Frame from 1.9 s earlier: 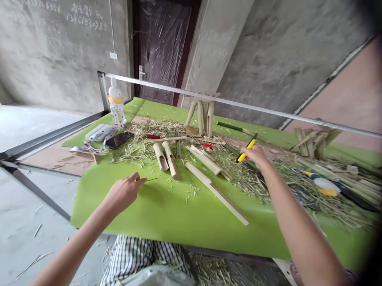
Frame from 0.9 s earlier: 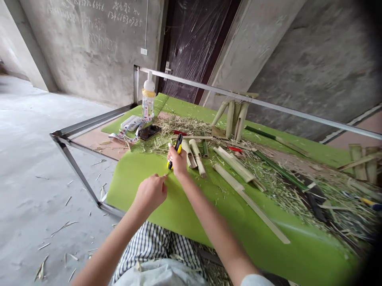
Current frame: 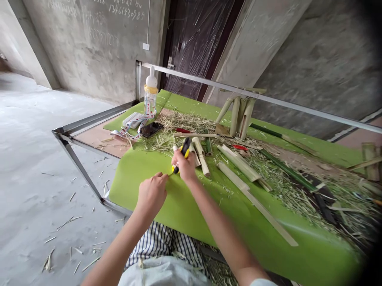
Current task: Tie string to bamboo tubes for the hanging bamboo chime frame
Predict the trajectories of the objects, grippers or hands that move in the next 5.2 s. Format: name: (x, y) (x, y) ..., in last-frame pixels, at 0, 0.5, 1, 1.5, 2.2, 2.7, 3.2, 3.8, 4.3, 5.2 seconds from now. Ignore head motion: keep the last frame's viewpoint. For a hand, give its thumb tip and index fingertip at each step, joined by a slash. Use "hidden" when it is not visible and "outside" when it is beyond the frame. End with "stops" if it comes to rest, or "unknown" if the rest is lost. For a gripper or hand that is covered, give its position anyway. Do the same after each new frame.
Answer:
yellow and black utility knife: (182, 154) (182, 153) (240, 157) (276, 178) (289, 191) stops
short thin green string: (170, 174) (170, 173) (171, 174) (191, 180) (189, 170) (192, 173) hidden hidden hidden (183, 183)
red lighter: (183, 130) (183, 130) (183, 130) (183, 130) hidden hidden (181, 120) (184, 145) (184, 147) (169, 155)
left hand: (156, 187)/(166, 183) (157, 184)/(166, 184) (159, 183)/(166, 180) (178, 186)/(182, 188) (188, 130)/(191, 130) unknown
right hand: (177, 145)/(181, 160) (176, 147)/(179, 161) (236, 162)/(238, 162) (274, 178)/(279, 177) (196, 176)/(188, 169) (199, 178)/(192, 177) (186, 190)/(192, 176) (180, 199)/(187, 179) (182, 197)/(187, 179) (194, 187)/(195, 189)

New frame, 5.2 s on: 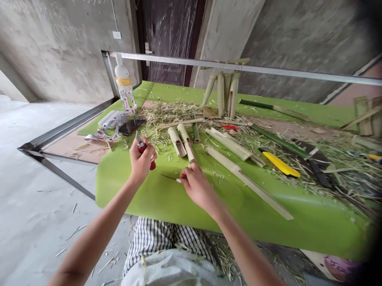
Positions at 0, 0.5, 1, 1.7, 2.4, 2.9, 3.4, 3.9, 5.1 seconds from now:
short thin green string: (170, 177) (174, 168) (178, 165) (178, 166) (178, 165) (177, 165) (177, 164) (178, 163) (178, 167)
red lighter: (146, 152) (149, 151) (151, 151) (157, 150) (175, 147) (171, 148) (168, 148) (169, 148) (175, 149)
left hand: (155, 146)/(146, 144) (160, 145)/(150, 144) (161, 144)/(153, 142) (166, 145)/(158, 141) (179, 145)/(176, 142) (177, 146)/(172, 141) (174, 144)/(168, 140) (175, 145)/(169, 140) (181, 146)/(176, 143)
right hand: (182, 178)/(183, 181) (187, 174)/(180, 174) (192, 169)/(184, 169) (194, 173)/(185, 170) (185, 170)/(180, 173) (186, 170)/(180, 172) unknown

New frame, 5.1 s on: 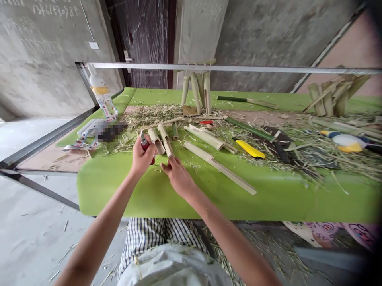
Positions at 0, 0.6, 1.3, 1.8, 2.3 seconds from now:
short thin green string: (157, 165) (158, 166) (157, 166) (180, 146) (207, 122)
red lighter: (147, 149) (150, 148) (147, 147) (147, 128) (154, 113)
left hand: (155, 145)/(149, 143) (155, 143)/(150, 141) (153, 143)/(150, 139) (152, 126)/(149, 121) (184, 109)/(184, 108)
right hand: (163, 168)/(161, 168) (163, 170)/(160, 167) (165, 171)/(159, 169) (194, 156)/(182, 150) (220, 125)/(211, 125)

